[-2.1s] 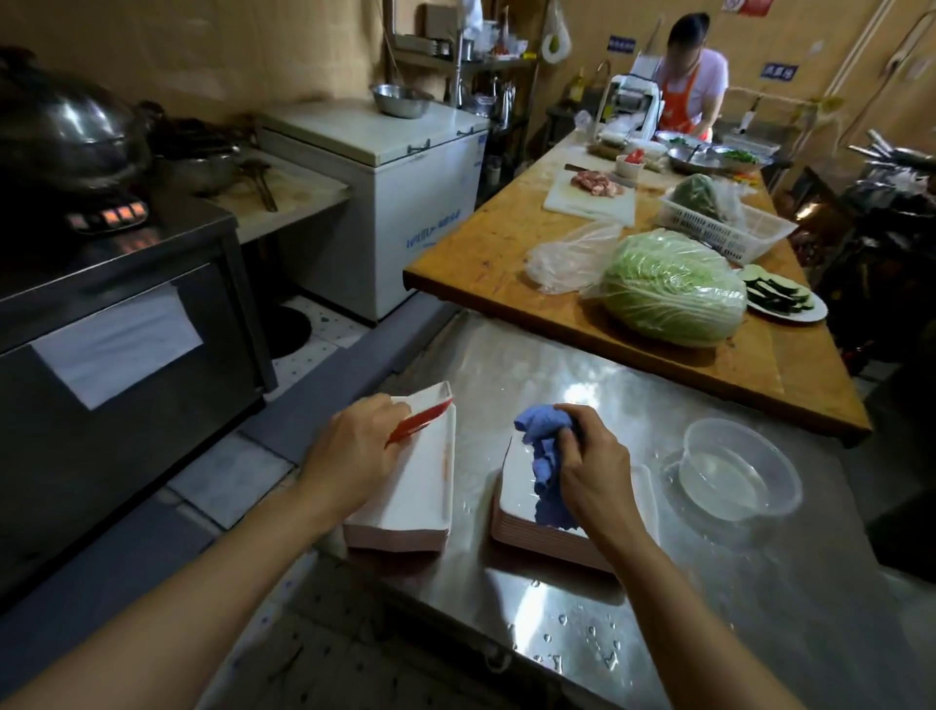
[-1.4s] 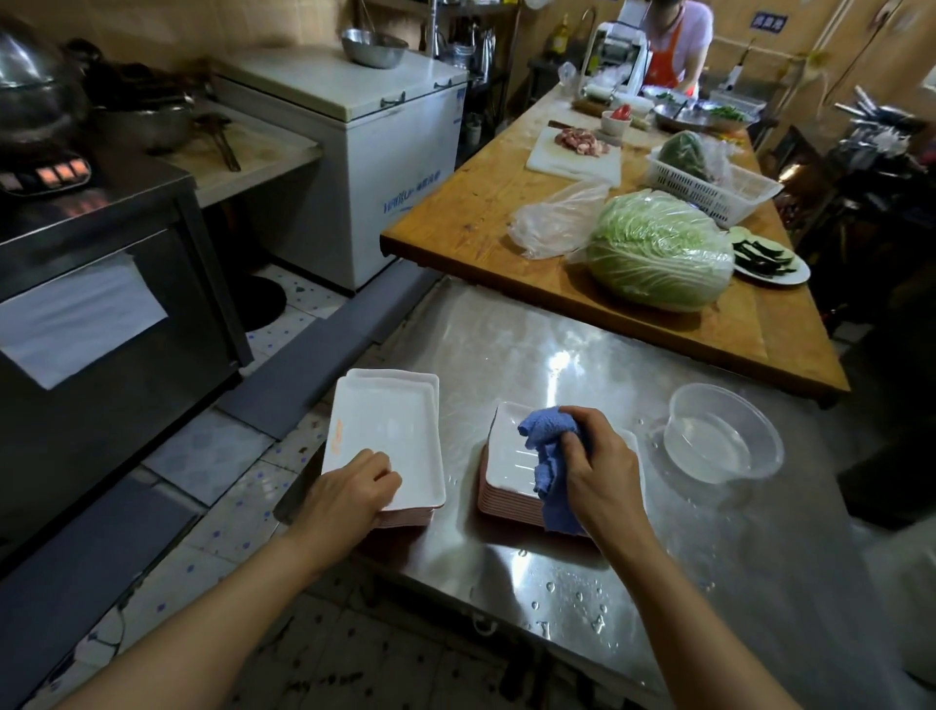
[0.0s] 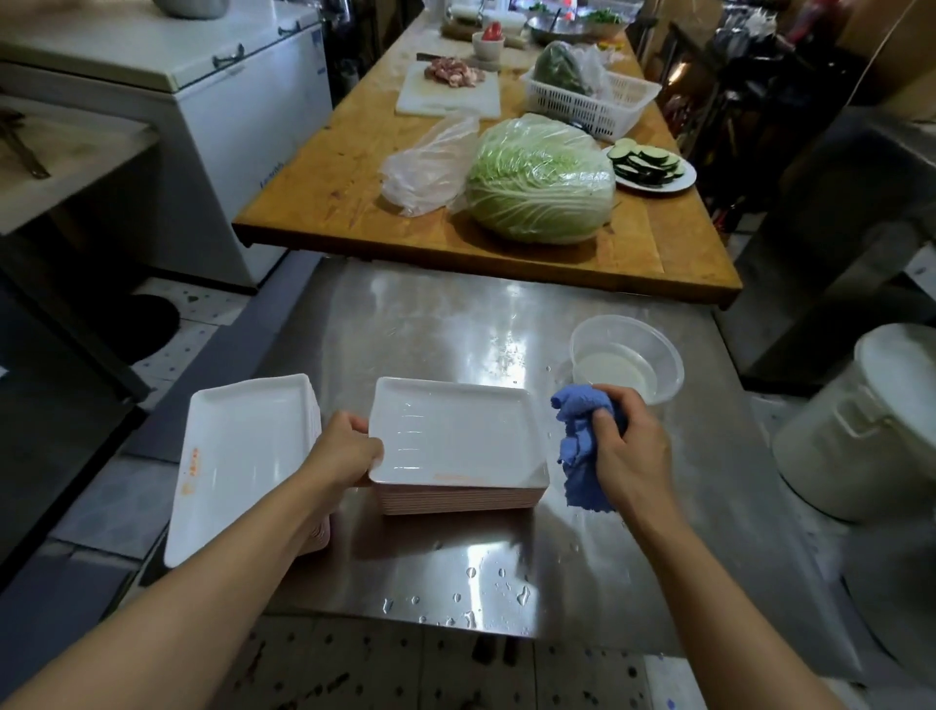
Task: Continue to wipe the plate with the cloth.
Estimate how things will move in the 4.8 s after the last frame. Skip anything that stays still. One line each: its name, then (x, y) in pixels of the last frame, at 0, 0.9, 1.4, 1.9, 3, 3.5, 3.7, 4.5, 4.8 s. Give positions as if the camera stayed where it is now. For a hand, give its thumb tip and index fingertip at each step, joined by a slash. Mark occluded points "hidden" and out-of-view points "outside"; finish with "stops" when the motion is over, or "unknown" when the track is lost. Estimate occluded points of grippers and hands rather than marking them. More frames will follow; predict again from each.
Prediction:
blue cloth: (581, 442) (704, 429) (723, 430) (717, 362) (624, 326) (634, 322) (631, 305) (484, 385) (606, 386)
red and white rectangular plate: (458, 433) (619, 288) (640, 294) (603, 335) (549, 363) (548, 346) (553, 338) (551, 337) (524, 332)
left hand: (372, 455)/(373, 434) (570, 294)/(576, 262) (590, 295)/(596, 265) (536, 354)/(538, 310) (447, 383)/(447, 328) (457, 372)/(452, 314) (467, 371)/(463, 313) (447, 338)/(449, 306) (420, 328)/(425, 301)
right hand: (601, 406)/(584, 393) (732, 398)/(718, 385) (751, 403)/(743, 387) (754, 345)/(737, 314) (648, 319)/(629, 283) (635, 358)/(652, 308) (631, 329)/(642, 278) (486, 419)/(468, 387) (614, 431)/(607, 401)

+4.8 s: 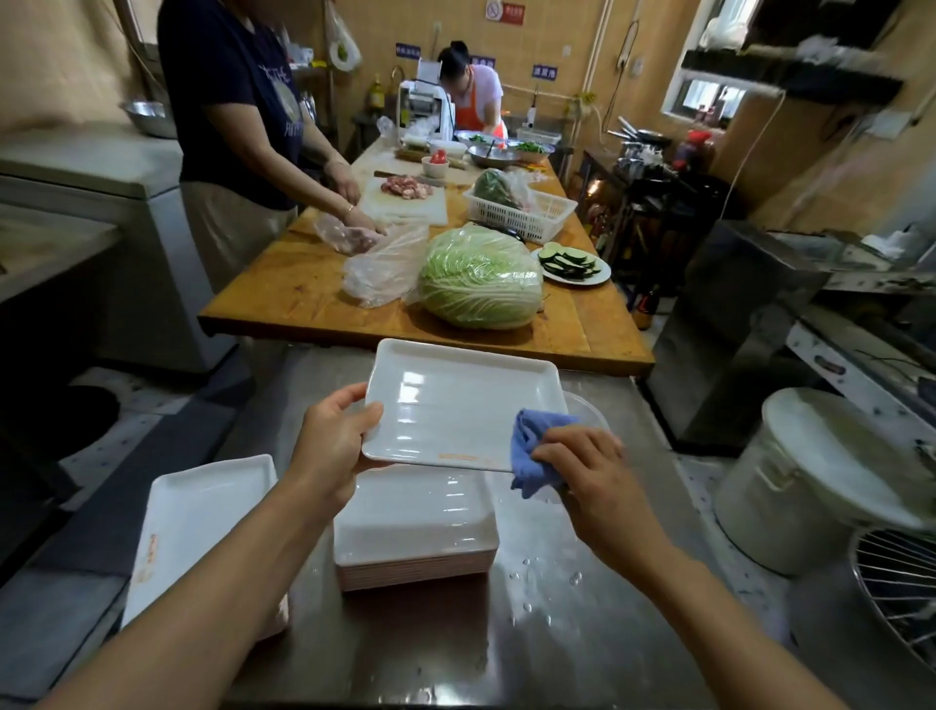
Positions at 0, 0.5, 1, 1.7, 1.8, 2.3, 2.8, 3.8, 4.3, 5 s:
blue cloth: (534, 447) (541, 442) (533, 419) (453, 381) (477, 381) (491, 412) (529, 443) (506, 398) (473, 415) (395, 406)
red and white rectangular plate: (467, 405) (478, 421) (463, 424) (455, 498) (452, 471) (449, 417) (463, 420) (433, 432) (417, 407) (340, 441)
left hand: (380, 405)/(384, 382) (404, 391)/(390, 381) (468, 444)/(470, 438) (480, 455)/(469, 422) (467, 450)/(456, 409) (446, 399)/(435, 363) (451, 384)/(380, 322) (387, 405)/(395, 368) (370, 392)/(373, 375) (279, 414)/(284, 412)
right hand: (544, 485)/(535, 458) (544, 464)/(548, 458) (539, 419)/(535, 399) (465, 370)/(462, 328) (488, 366)/(486, 329) (489, 405)/(519, 344) (502, 444)/(534, 390) (512, 403)/(506, 355) (475, 449)/(471, 390) (389, 417)/(403, 365)

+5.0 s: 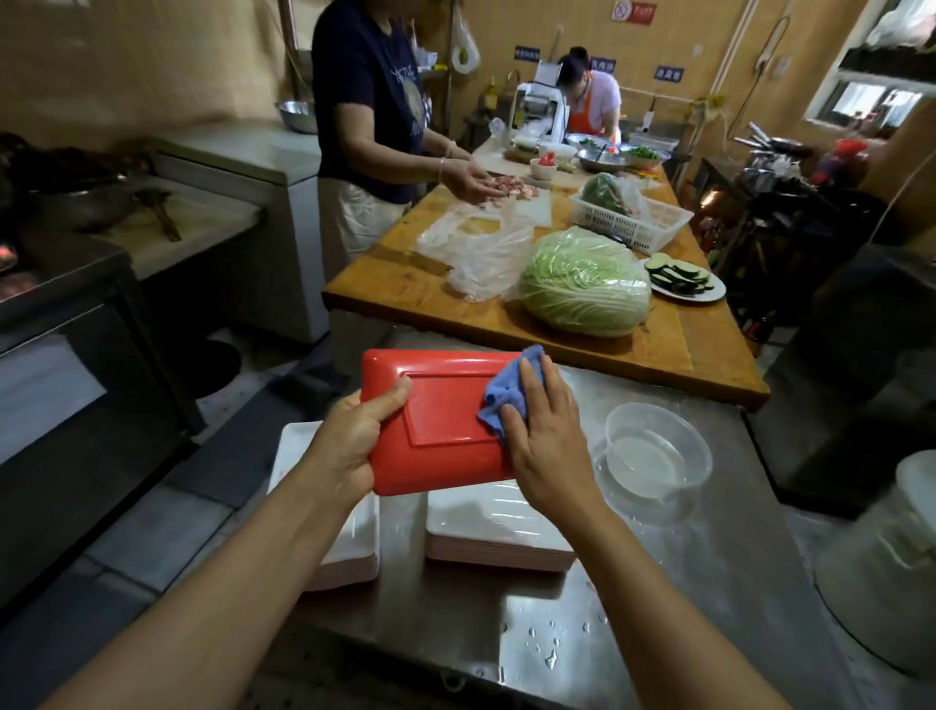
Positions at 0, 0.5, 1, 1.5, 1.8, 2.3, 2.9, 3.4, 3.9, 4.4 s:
blue cloth: (510, 392) (494, 456) (472, 479) (494, 501) (505, 504) (577, 520) (612, 538) (692, 513) (748, 495) (756, 499)
red and white rectangular plate: (450, 417) (355, 416) (323, 484) (328, 493) (322, 487) stops
red and white rectangular plate: (494, 517) (494, 517) (494, 517) (494, 517) (494, 517) (494, 517) (501, 490) (596, 408) (675, 387) (691, 392)
left hand: (411, 382)/(414, 381) (330, 401)/(324, 394) (322, 566)/(346, 526) (319, 610)/(341, 551) (371, 556)/(354, 504) (446, 498)/(425, 476) (436, 488)/(429, 465) (540, 419)/(531, 383) (618, 394)/(631, 360) (628, 401)/(637, 366)
right hand: (505, 402)/(521, 355) (504, 420)/(489, 411) (479, 449)/(466, 438) (499, 465)/(488, 454) (511, 474)/(499, 461) (586, 489)/(575, 472) (625, 500)/(615, 482) (704, 471)/(696, 463) (756, 469)/(749, 457) (765, 466)/(750, 451)

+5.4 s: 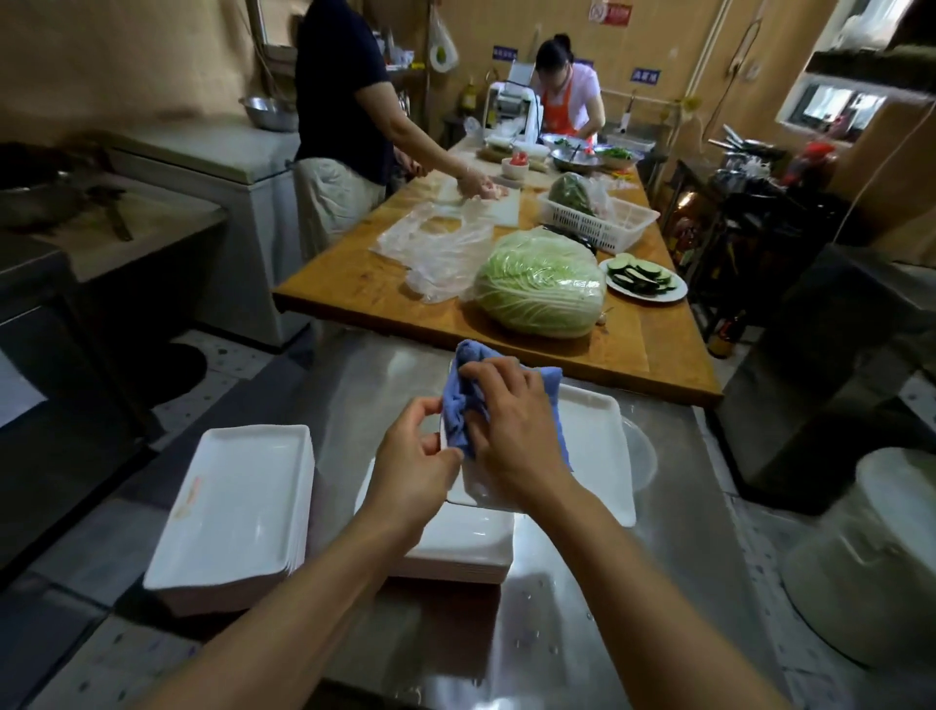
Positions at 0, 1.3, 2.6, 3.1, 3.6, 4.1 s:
blue cloth: (475, 392) (464, 393) (560, 459) (547, 418) (516, 413) (527, 403)
red and white rectangular plate: (548, 444) (522, 422) (491, 430) (478, 433) (486, 497) (471, 471)
left hand: (455, 454)/(461, 408) (421, 420)/(425, 387) (429, 398)/(413, 382) (498, 449)/(484, 426) (511, 460)/(505, 417) (468, 438)/(464, 402)
right hand: (469, 403)/(463, 370) (458, 392)/(448, 357) (572, 467)/(565, 459) (552, 423)/(545, 383) (519, 373)/(511, 334) (532, 375)/(543, 326)

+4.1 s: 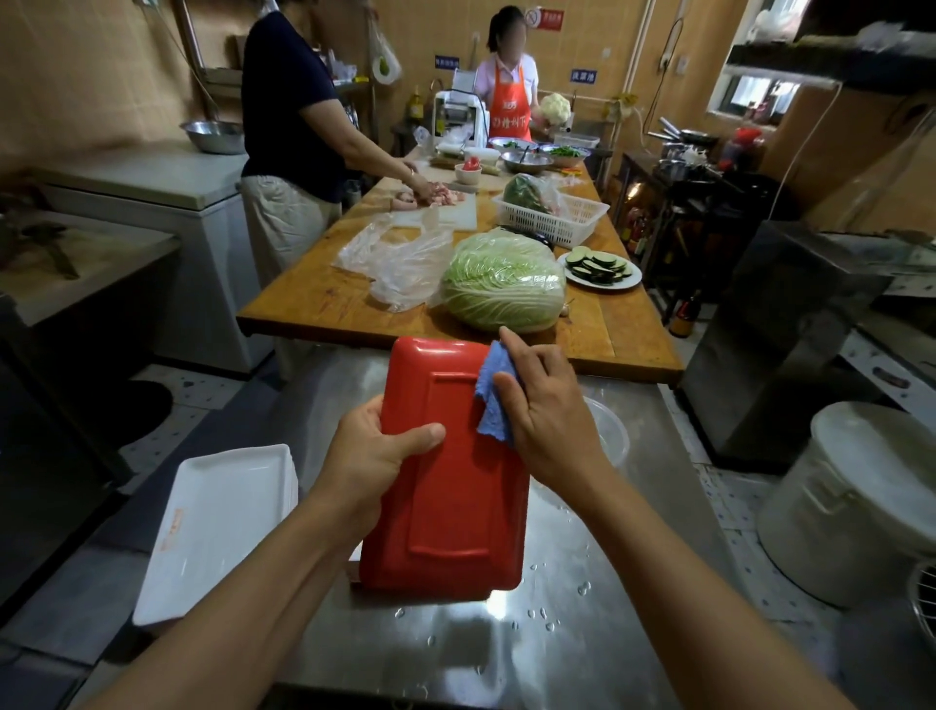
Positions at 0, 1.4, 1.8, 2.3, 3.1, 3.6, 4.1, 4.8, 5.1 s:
blue cloth: (496, 392) (538, 386) (541, 384) (502, 425) (402, 409) (342, 474) (341, 485) (369, 493) (393, 489)
red and white rectangular plate: (452, 466) (494, 436) (466, 421) (442, 414) (309, 454) (208, 477) (210, 524) (225, 527) (221, 523)
left hand: (444, 431)/(437, 398) (480, 423)/(469, 368) (418, 398)/(417, 374) (407, 390)/(409, 403) (245, 435)/(252, 439) (194, 507)/(184, 509) (183, 616)/(194, 599) (221, 657)/(217, 589) (285, 580)/(246, 551)
right hand: (497, 365)/(503, 319) (523, 399)/(520, 335) (546, 403)/(538, 352) (467, 465)/(460, 409) (401, 411)/(401, 382) (348, 454)/(319, 451) (348, 463)/(329, 468) (375, 468)/(351, 478) (400, 465)/(381, 466)

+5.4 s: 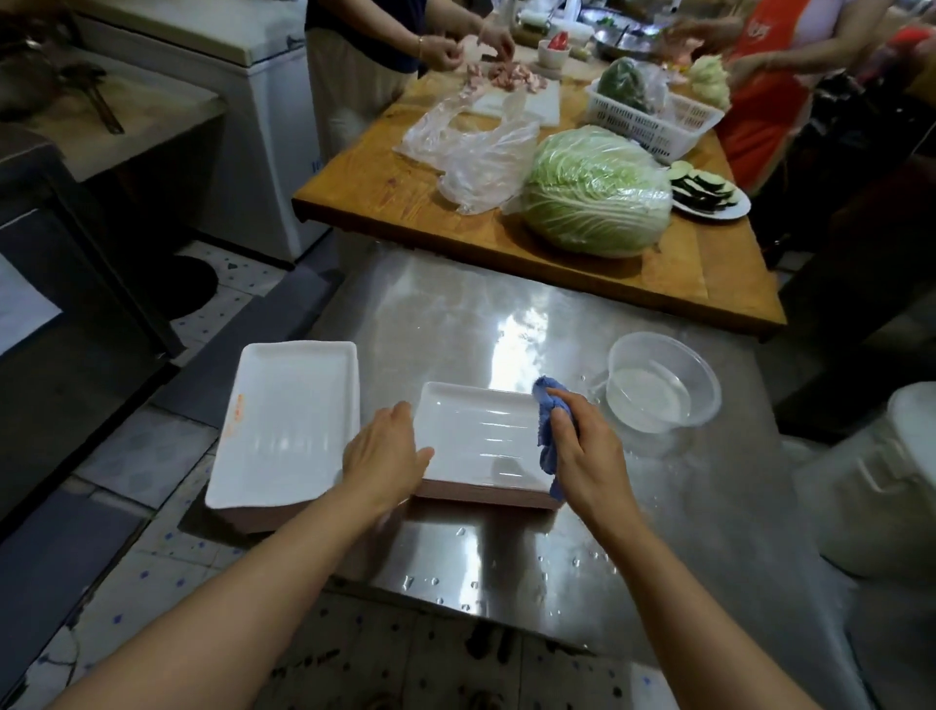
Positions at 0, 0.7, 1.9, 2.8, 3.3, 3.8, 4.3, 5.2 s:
blue cloth: (548, 425) (636, 437) (768, 430) (600, 353) (648, 326) (667, 372) (574, 332) (688, 380)
red and white rectangular plate: (490, 438) (483, 435) (664, 328) (659, 374) (597, 354) (582, 343) (630, 347) (573, 330)
left hand: (430, 439)/(406, 416) (408, 440)/(406, 426) (628, 333)/(636, 304) (569, 389)/(572, 337) (526, 378)/(530, 334) (512, 376)/(508, 325) (532, 355)/(538, 318) (483, 332)/(493, 303)
right hand: (560, 402)/(535, 418) (652, 407)/(629, 419) (789, 415)/(778, 390) (583, 371)/(577, 323) (661, 332)/(658, 305) (675, 379)/(671, 362) (567, 320)/(550, 279) (687, 415)/(688, 394)

